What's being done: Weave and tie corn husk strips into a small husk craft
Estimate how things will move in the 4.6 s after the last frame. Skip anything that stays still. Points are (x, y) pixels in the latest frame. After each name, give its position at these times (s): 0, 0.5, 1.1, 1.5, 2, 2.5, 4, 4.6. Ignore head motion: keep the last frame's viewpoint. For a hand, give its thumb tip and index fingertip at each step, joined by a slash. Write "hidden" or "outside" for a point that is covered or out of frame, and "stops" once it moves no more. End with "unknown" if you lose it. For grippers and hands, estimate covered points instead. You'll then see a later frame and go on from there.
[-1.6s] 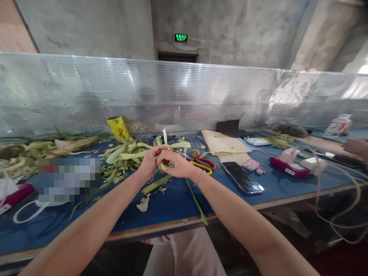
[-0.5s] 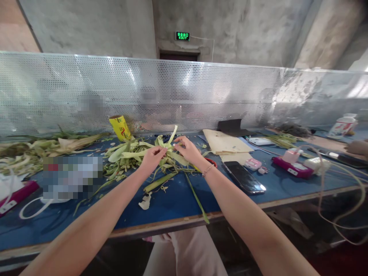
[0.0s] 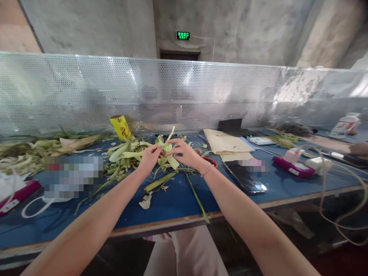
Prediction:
left hand: (163, 147)/(163, 153) (167, 153)/(165, 158) (172, 153)/(163, 160) (171, 152)/(168, 153) (169, 151)/(164, 157) (166, 149)/(161, 157) (165, 147)/(164, 158) (170, 152)/(168, 160)
right hand: (174, 156)/(166, 156) (172, 148)/(169, 149) (171, 148)/(168, 151) (171, 147)/(169, 150) (171, 146)/(172, 153) (175, 145)/(169, 137) (172, 146)/(169, 150) (173, 144)/(175, 154)

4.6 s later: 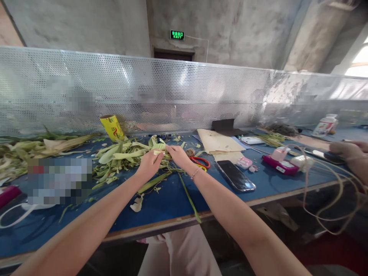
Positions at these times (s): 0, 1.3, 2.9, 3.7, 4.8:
left hand: (163, 153)/(161, 161) (162, 158)/(163, 154) (164, 153)/(159, 156) (169, 156)/(163, 158) (160, 148)/(158, 153)

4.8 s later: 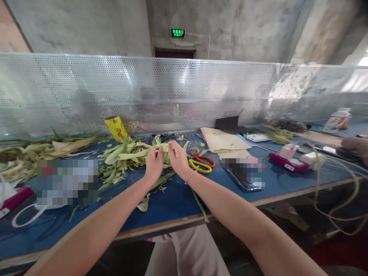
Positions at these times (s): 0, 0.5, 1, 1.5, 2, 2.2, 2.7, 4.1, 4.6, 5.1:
left hand: (164, 148)/(162, 153) (151, 142)/(150, 148) (157, 145)/(155, 150) (166, 148)/(165, 151) (161, 147)/(162, 153) (158, 145)/(161, 151) (157, 146)/(158, 152) (159, 147)/(160, 153) (160, 147)/(160, 154) unknown
right hand: (169, 146)/(166, 150) (177, 141)/(171, 142) (169, 145)/(172, 151) (167, 152)/(165, 154) (166, 150)/(164, 153) (166, 149)/(164, 153) (169, 145)/(169, 149) (170, 146)/(172, 151) (170, 145)/(170, 149) (171, 143)/(170, 147)

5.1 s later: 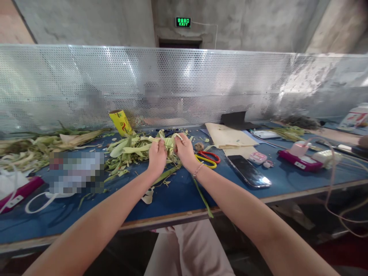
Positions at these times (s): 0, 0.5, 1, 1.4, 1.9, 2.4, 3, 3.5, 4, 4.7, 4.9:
pale green woven corn husk craft: (170, 143) (169, 142) (182, 136) (171, 140) (166, 141) (167, 141) (170, 141) (170, 141) (172, 143) stops
right hand: (175, 137)/(174, 141) (172, 137)/(175, 144) (184, 135)/(184, 136) (174, 140)/(176, 140) (169, 143)/(174, 146) (170, 142)/(173, 144) (172, 142)/(174, 144) (173, 140)/(177, 141) (174, 143)/(173, 141) (177, 137)/(174, 142) (177, 136)/(174, 142)

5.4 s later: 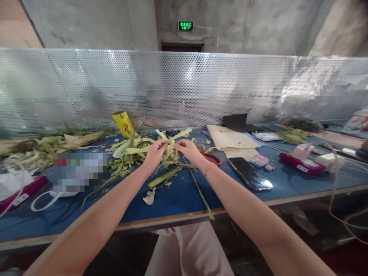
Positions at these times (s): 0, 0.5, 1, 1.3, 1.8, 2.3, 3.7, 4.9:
pale green woven corn husk craft: (171, 143) (168, 144) (165, 143) (166, 142) (171, 144) (174, 144) (166, 144) (163, 144)
left hand: (168, 145)/(169, 147) (166, 142)/(165, 146) (164, 140)/(161, 146) (164, 140)/(162, 145) (170, 144)/(169, 148) (172, 147)/(172, 149) (162, 142)/(161, 147) (160, 138)/(157, 146)
right hand: (172, 145)/(175, 147) (170, 148)/(172, 154) (167, 147)/(168, 151) (167, 149)/(168, 150) (174, 143)/(175, 145) (177, 140)/(178, 143) (169, 149)/(169, 152) (164, 148)/(167, 150)

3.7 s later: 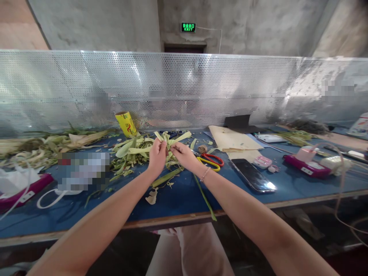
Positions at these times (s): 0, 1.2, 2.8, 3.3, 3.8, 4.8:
left hand: (165, 142)/(164, 147) (163, 138)/(160, 146) (170, 147)/(168, 146) (171, 147)/(169, 147) (172, 148)/(169, 147) (173, 151)/(174, 151)

